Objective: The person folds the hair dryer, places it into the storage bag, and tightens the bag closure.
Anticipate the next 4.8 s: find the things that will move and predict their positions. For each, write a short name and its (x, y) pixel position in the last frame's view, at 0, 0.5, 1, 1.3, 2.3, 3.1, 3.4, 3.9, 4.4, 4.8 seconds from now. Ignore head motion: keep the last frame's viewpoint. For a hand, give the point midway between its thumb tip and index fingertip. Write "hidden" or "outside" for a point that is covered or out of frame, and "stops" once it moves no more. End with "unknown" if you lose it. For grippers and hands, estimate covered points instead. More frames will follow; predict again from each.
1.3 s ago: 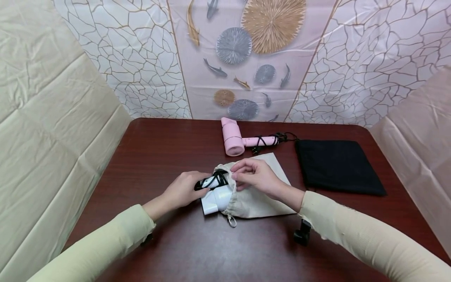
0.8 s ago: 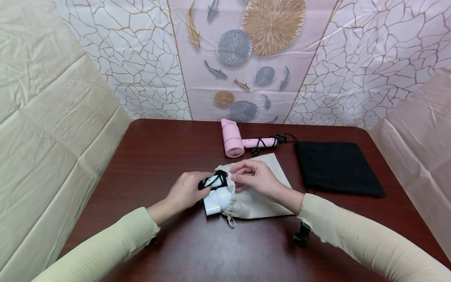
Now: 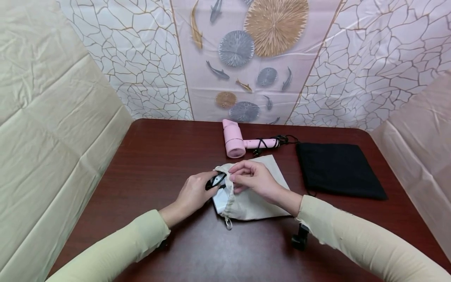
white folded hair dryer with black cord: (221, 195) (220, 194) (221, 194) (222, 195) (229, 192) (231, 188) (233, 188) (234, 186) hidden hidden
cream drawstring bag: (255, 193) (255, 193) (257, 193) (259, 191) (266, 187) (270, 186) (272, 186) (272, 186) (267, 185) (265, 185)
left hand: (223, 179) (216, 184) (213, 180) (217, 183) (225, 186) (232, 185) (234, 184) (237, 173) (225, 177) (223, 187)
right hand: (235, 175) (235, 175) (236, 175) (234, 175) (237, 176) (242, 175) (244, 175) (246, 175) (251, 188) (266, 219)

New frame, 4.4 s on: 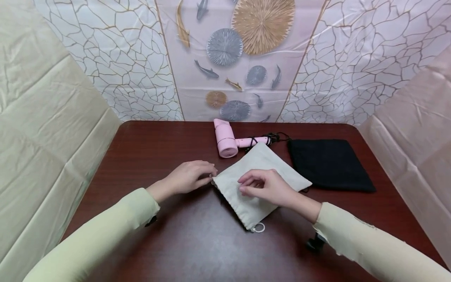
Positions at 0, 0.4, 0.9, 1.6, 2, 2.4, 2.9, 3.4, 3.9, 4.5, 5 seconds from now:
white folded hair dryer with black cord: hidden hidden hidden hidden (246, 179) (243, 165) (234, 163) (234, 159) hidden hidden hidden
cream drawstring bag: (259, 184) (258, 183) (258, 184) (257, 180) (248, 176) (244, 176) (240, 176) (237, 174) (237, 172) (233, 172) (226, 184)
left hand: (218, 177) (216, 187) (216, 188) (217, 182) (216, 166) (212, 160) (202, 161) (189, 151) (162, 142) (161, 152) (165, 168)
right hand: (244, 187) (260, 218) (260, 233) (268, 211) (285, 186) (287, 175) (282, 173) (294, 162) (313, 171) (294, 191) (278, 206)

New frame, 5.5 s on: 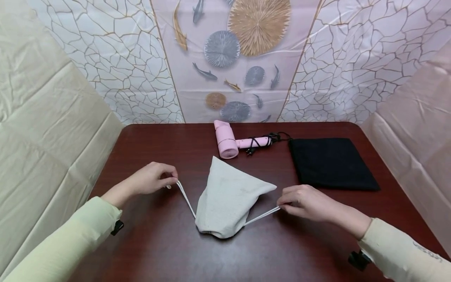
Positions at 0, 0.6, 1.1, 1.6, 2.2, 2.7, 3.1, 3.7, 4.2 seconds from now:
cream drawstring bag: (228, 198) (229, 198) (231, 196) (210, 183) (179, 166) (169, 157) (166, 153) stops
left hand: (181, 180) (227, 198) (244, 214) (223, 198) (193, 178) (185, 166) (182, 159) (188, 153) (212, 145)
right hand: (284, 206) (281, 204) (284, 200) (284, 194) (277, 184) (278, 179) (282, 181) (282, 184) (284, 185)

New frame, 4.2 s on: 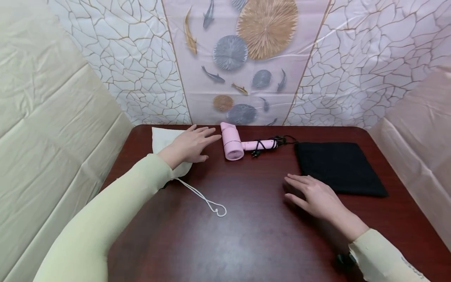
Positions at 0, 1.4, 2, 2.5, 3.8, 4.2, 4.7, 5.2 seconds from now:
pink hair dryer with black cord: (241, 144) (241, 149) (241, 158) (240, 158) (247, 168) (248, 169) (251, 171) (252, 171)
left hand: (218, 146) (239, 153) (243, 163) (237, 159) (242, 171) (244, 172) (247, 174) (247, 174)
right hand: (289, 188) (280, 184) (279, 182) (281, 183) (278, 159) (276, 147) (275, 141) (271, 137)

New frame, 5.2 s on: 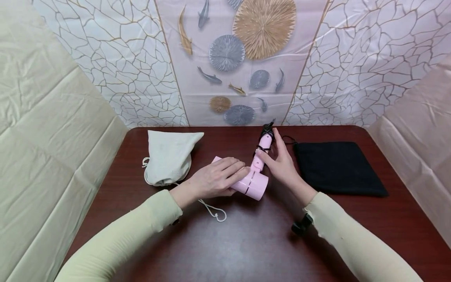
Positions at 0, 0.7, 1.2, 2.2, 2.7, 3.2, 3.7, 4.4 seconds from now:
pink hair dryer with black cord: (251, 174) (252, 175) (252, 179) (250, 188) (249, 195) (246, 192) (236, 184) (235, 183)
left hand: (247, 177) (248, 180) (249, 184) (249, 191) (250, 196) (247, 193) (238, 189) (236, 188)
right hand: (270, 139) (262, 139) (253, 145) (243, 155) (241, 163) (242, 160) (257, 159) (272, 160)

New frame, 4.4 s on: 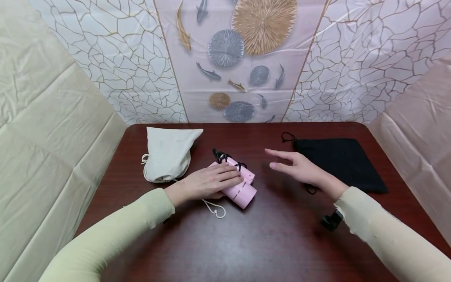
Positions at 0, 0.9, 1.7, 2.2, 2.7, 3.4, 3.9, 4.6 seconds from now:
pink hair dryer with black cord: (235, 180) (225, 174) (224, 173) (224, 172) (225, 164) (228, 162) (229, 160) (229, 158)
black drawstring bag: (338, 164) (337, 165) (337, 165) (336, 166) (332, 164) (321, 162) (309, 163) (307, 164)
left hand: (236, 185) (225, 173) (221, 179) (229, 177) (230, 173) (231, 170) stops
right hand: (272, 157) (305, 155) (305, 161) (302, 160) (307, 154) (311, 142) (304, 144) (298, 149)

